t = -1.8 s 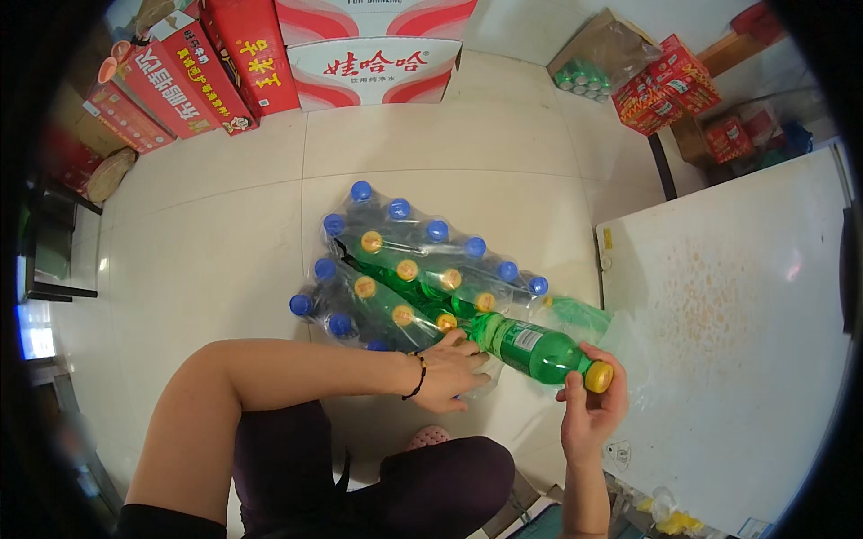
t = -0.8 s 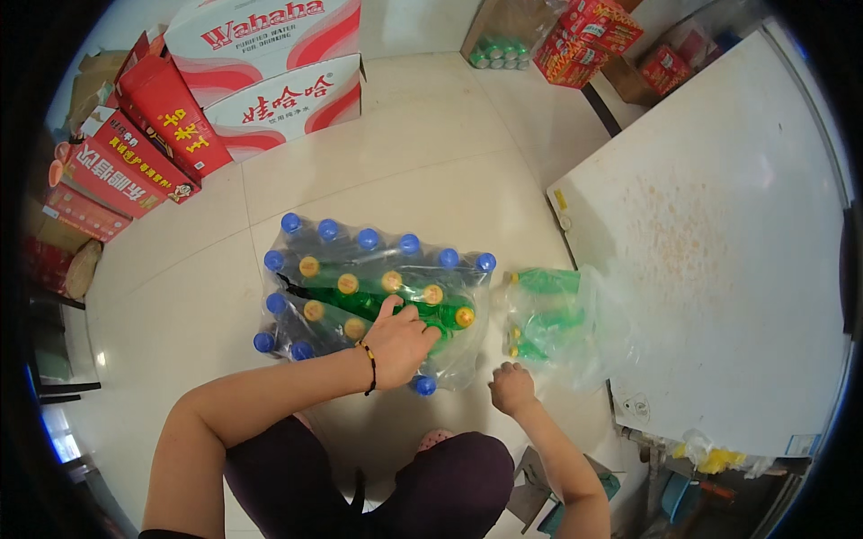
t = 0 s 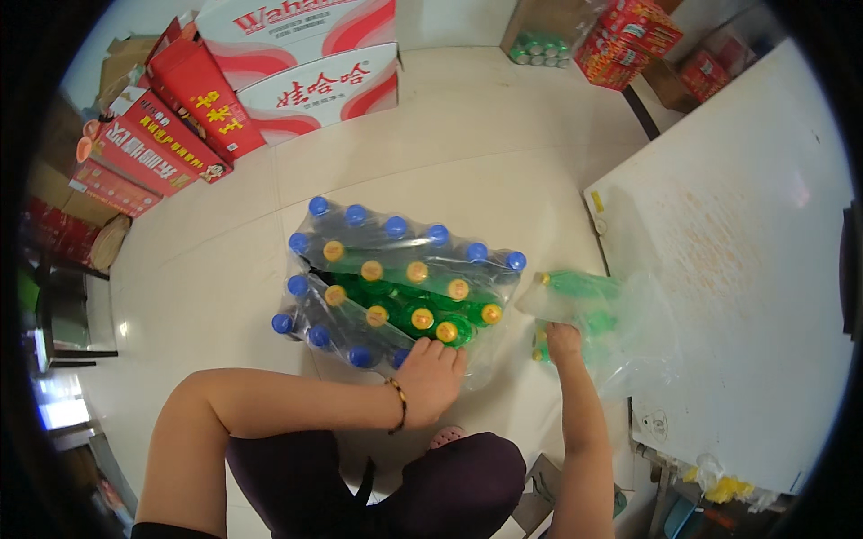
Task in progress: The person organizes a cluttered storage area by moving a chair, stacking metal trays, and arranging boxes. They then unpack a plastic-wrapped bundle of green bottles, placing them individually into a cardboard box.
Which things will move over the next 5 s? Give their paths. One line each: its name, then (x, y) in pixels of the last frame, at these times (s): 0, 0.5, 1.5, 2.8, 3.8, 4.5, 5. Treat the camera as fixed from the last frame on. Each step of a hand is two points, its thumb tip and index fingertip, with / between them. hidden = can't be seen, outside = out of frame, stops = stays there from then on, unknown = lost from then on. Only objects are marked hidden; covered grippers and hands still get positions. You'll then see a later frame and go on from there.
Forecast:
green soda bottle with yellow cap: (591, 325) (593, 329) (594, 331) (602, 337) (504, 334) (462, 320) (460, 340)
left hand: (443, 383)/(459, 355) (447, 426)/(455, 399) (476, 355)/(482, 334) (486, 327)/(483, 332) (473, 376)/(483, 351) (433, 366)/(448, 358) (443, 351)/(445, 342)
right hand: (553, 328)/(553, 324) (547, 327)/(549, 320) (550, 331)/(545, 318) (580, 340)/(581, 332) (598, 363)/(603, 337) (481, 317)/(494, 298) (479, 357)/(481, 337)

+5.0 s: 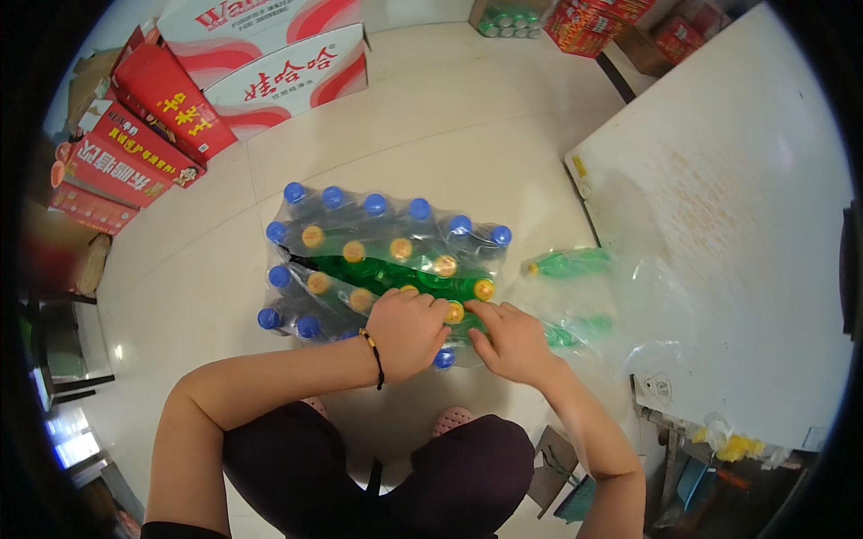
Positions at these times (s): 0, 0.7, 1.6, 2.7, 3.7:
green soda bottle with yellow cap: (577, 331) (589, 331) (585, 330) (526, 368) (574, 376)
green soda bottle with yellow cap: (570, 263) (570, 263) (570, 263) (570, 263) (566, 310)
clear plastic wrap: (610, 307) (610, 307) (610, 307) (577, 366) (569, 350)
left hand: (439, 329)/(440, 320) (474, 315)/(456, 299) (472, 309)/(463, 307) (482, 411)/(481, 406) (457, 420)/(460, 416)
right hand: (477, 332)/(476, 311) (553, 341)/(552, 335) (549, 339)/(544, 330) (525, 371)/(519, 354) (520, 302)/(525, 293)

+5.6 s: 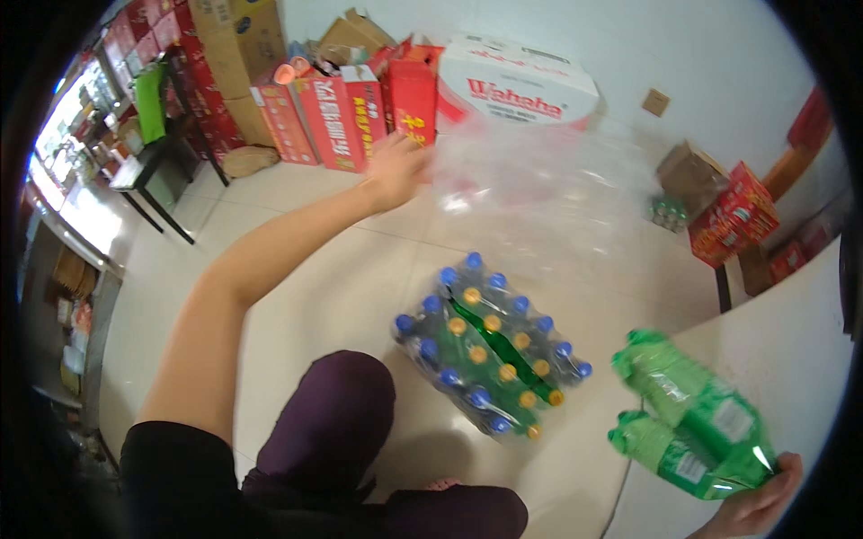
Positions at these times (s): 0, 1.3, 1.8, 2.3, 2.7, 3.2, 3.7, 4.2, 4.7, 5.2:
green soda bottle with yellow cap: (550, 395) (560, 413) hidden hidden hidden hidden hidden hidden hidden hidden
green soda bottle with yellow cap: (525, 399) (538, 419) hidden hidden hidden hidden hidden hidden hidden hidden
green soda bottle with yellow cap: (670, 455) (677, 495) (690, 412) (672, 37) outside outside outside (534, 26) (531, 54) (528, 80)
green soda bottle with yellow cap: (694, 402) (696, 450) (688, 345) outside outside outside outside (491, 23) (498, 29) (498, 29)
shrink-wrapped pack of bottles: (489, 348) (501, 371) (557, 466) (558, 457) stops
clear plastic wrap: (539, 195) hidden (162, 333) stops
white Wahaha cardboard box: (515, 89) (515, 89) (515, 89) (515, 89) (520, 88) (521, 95) (521, 79) (516, 69) (514, 69) (516, 91)
left hand: (419, 171)/(422, 165) (476, 277)/(486, 289) (573, 418)/(565, 397) (514, 187)/(503, 175) (502, 69)/(490, 57) (497, 84)/(500, 85) (474, 64)/(466, 60) (470, 58)/(466, 52) (472, 61)/(481, 54) (466, 80)/(480, 75)
right hand: (787, 474)/(779, 458) (744, 478)/(742, 481) (746, 372)/(753, 382) (685, 18)/(703, 12) outside outside outside (493, 59)/(502, 50) (501, 77)/(502, 65) (521, 86)/(531, 76)

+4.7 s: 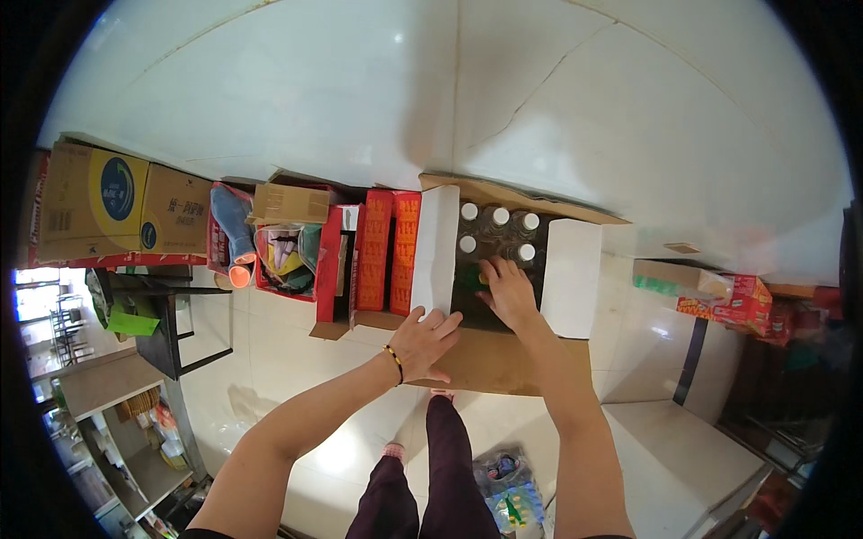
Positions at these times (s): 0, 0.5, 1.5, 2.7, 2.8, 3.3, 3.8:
green soda bottle with yellow cap: (472, 276) (472, 276) (510, 284) hidden hidden hidden hidden
left hand: (446, 377)/(457, 333) (442, 379)/(458, 322) (441, 377)/(461, 335) (390, 297)/(405, 261) (375, 343)/(386, 305) (312, 485)/(301, 460) (269, 527)/(243, 511)
right hand: (485, 292)/(489, 266) (507, 305)/(524, 276) (494, 282)/(510, 278) (488, 319)/(502, 291) (484, 312)/(498, 284) (474, 459)/(485, 453) (324, 528)/(317, 515)

